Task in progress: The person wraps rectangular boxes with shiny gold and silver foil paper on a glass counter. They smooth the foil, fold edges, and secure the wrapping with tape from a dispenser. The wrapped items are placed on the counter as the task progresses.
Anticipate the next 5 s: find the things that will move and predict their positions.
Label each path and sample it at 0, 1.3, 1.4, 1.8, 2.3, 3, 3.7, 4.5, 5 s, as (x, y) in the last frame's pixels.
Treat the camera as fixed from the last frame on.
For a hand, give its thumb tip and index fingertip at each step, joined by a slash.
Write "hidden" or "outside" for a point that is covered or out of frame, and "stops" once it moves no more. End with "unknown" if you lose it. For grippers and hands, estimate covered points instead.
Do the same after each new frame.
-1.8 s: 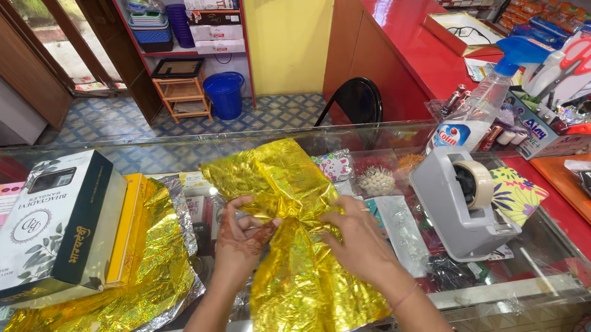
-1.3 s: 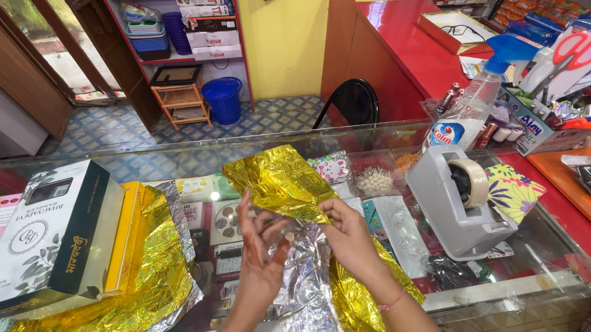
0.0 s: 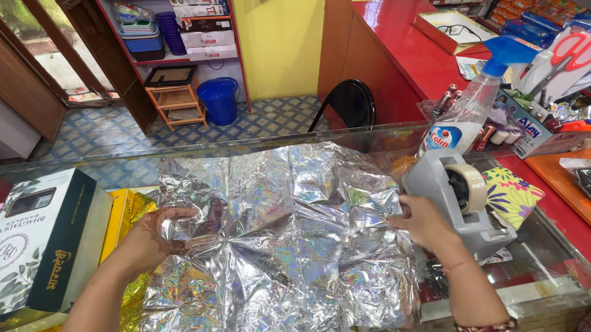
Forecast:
gold and silver foil sheet: (288, 238) (288, 253) (288, 252) (295, 255) (328, 242) stops
white and dark green bangles box: (44, 242) (44, 242) (44, 242) (44, 242) (44, 242) (28, 248) (216, 213) (286, 225) (286, 232)
left hand: (193, 248)/(196, 217) (241, 265)/(209, 229) (240, 265)/(207, 228) (241, 275)/(198, 232) (170, 235)/(116, 205) (1, 273)/(7, 251) (206, 247)/(184, 210) (285, 255)/(262, 223) (287, 263)/(259, 228)
right hand: (387, 221)/(390, 212) (356, 253)/(369, 215) (349, 251)/(364, 212) (343, 254)/(357, 208) (197, 245)/(217, 194) (28, 270)/(86, 235) (237, 242)/(255, 208) (310, 253)/(317, 233) (312, 257)/(316, 234)

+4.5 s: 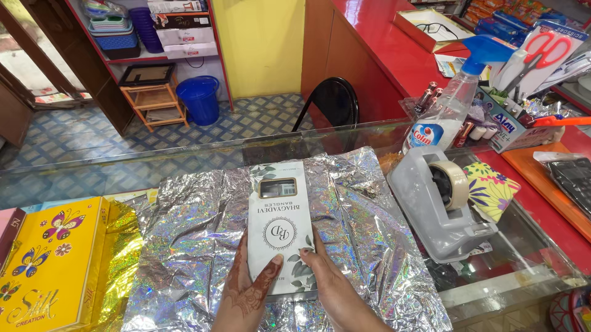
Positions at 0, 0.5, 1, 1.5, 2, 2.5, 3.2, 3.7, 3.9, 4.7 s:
gold and silver foil sheet: (328, 240) (328, 240) (328, 240) (328, 240) (328, 240) (301, 256) (303, 247) (318, 248) (322, 247) (271, 204)
white and dark green bangles box: (280, 226) (280, 232) (278, 234) (281, 256) (278, 228) (283, 235) (294, 237) (281, 235) (284, 236) hidden
left hand: (281, 255)/(255, 225) (282, 263)/(253, 229) (264, 219)/(243, 185) (268, 204)/(261, 174) (270, 220)/(265, 188) (313, 226)/(301, 190) (300, 205)/(286, 173) (281, 198)/(267, 169) (288, 200)/(271, 168) (281, 150)/(261, 131)
right hand: (305, 252)/(311, 232) (307, 256)/(309, 233) (289, 217)/(305, 177) (275, 203)/(283, 172) (281, 235)/(288, 193) (354, 235)/(364, 205) (378, 235)/(381, 224) (371, 228)/(361, 206) (382, 218)/(369, 196) (281, 263)/(261, 207)

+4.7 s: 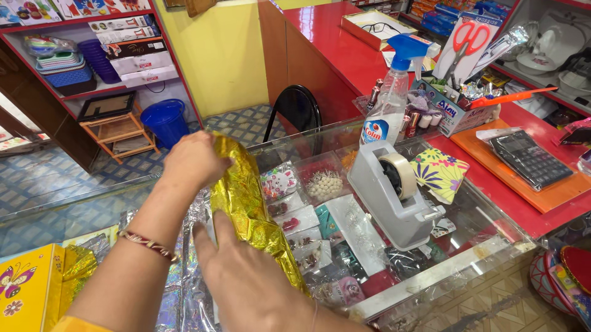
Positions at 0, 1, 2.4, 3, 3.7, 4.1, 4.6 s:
gold and silver foil sheet: (242, 217) (234, 246) (249, 260) (253, 239) (250, 232) (224, 248) (232, 243)
white and dark green bangles box: hidden hidden (262, 249) (262, 255) (255, 251) (227, 262) (216, 268)
left hand: (233, 163)/(211, 146) (203, 183)/(199, 186) (253, 227)/(231, 183) (255, 241)/(238, 194) (250, 244)/(236, 197) (181, 309)/(165, 291) outside
right hand: (232, 278)/(208, 224) (229, 324)/(226, 305) (310, 244)/(307, 243) (282, 239)/(263, 202) (277, 234)/(263, 217) (268, 241)/(255, 217) (249, 254)/(234, 216)

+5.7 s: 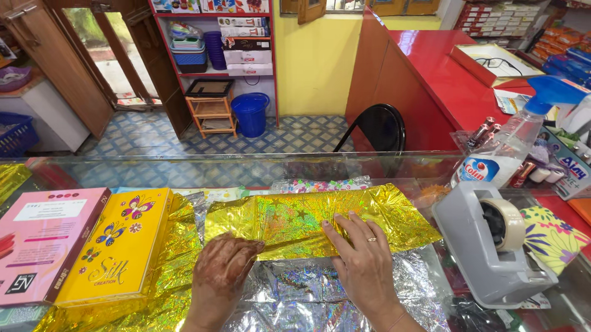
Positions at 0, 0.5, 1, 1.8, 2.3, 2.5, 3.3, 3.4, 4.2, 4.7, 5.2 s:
gold and silver foil sheet: (309, 244) (310, 244) (328, 249) (349, 238) (347, 234) (348, 236) (340, 245) (339, 246) (341, 242) (345, 240) (345, 238)
white and dark green bangles box: hidden hidden hidden (348, 259) (350, 255) (348, 257) (331, 261) (331, 262) (337, 257) stops
left hand: (251, 257)/(259, 245) (273, 259)/(270, 239) (338, 214)/(347, 189) (342, 231)/(342, 190) stops
right hand: (336, 256)/(325, 222) (336, 254)/(326, 222) (351, 251)/(343, 226) (403, 188)/(412, 186) (381, 173)/(399, 175) (377, 175)/(398, 173) (383, 182)/(386, 179) (387, 182)/(388, 179) (397, 181)/(400, 178) (404, 178)/(411, 174) (409, 175)/(409, 180)

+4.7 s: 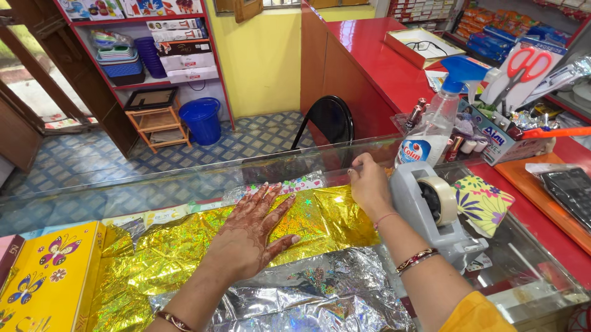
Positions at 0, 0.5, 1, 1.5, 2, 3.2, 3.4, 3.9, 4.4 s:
gold and silver foil sheet: (300, 244) (300, 242) (298, 248) (285, 255) (266, 273) (268, 270) (269, 269) (268, 261) (274, 258)
white and dark green bangles box: (291, 271) (290, 271) (290, 272) (286, 269) hidden (275, 281) (273, 279) (273, 277) (278, 276)
left hand: (295, 239)/(290, 195) (294, 239)/(288, 195) (293, 239)/(288, 196) (293, 242)/(276, 189) (288, 253)/(251, 193) (274, 253)/(245, 203) (269, 250)/(247, 202) (271, 259)/(248, 206) (272, 258)/(258, 206)
right hand: (351, 171)/(357, 166) (354, 167)/(356, 172) (351, 192)/(356, 180) (313, 190)/(309, 168) (254, 215)/(259, 188) (268, 256)/(255, 197) (261, 263)/(255, 197) (273, 263)/(266, 195) (295, 249)/(296, 179)

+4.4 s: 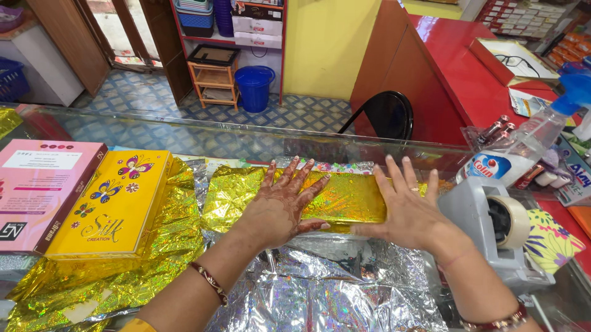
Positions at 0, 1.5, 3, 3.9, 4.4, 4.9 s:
gold and silver foil sheet: (328, 226) (298, 231) (320, 232) (329, 222) (334, 222) (318, 232)
left hand: (326, 226)/(324, 174) (218, 172)/(201, 166) (326, 196)/(320, 164) (327, 219)/(320, 166) (327, 226)/(318, 167) (327, 225)/(317, 166)
right hand: (350, 224)/(368, 158) (300, 184)/(318, 155) (328, 186)/(329, 150) (341, 228)/(354, 167) (362, 236)/(393, 162) (321, 185)/(329, 160)

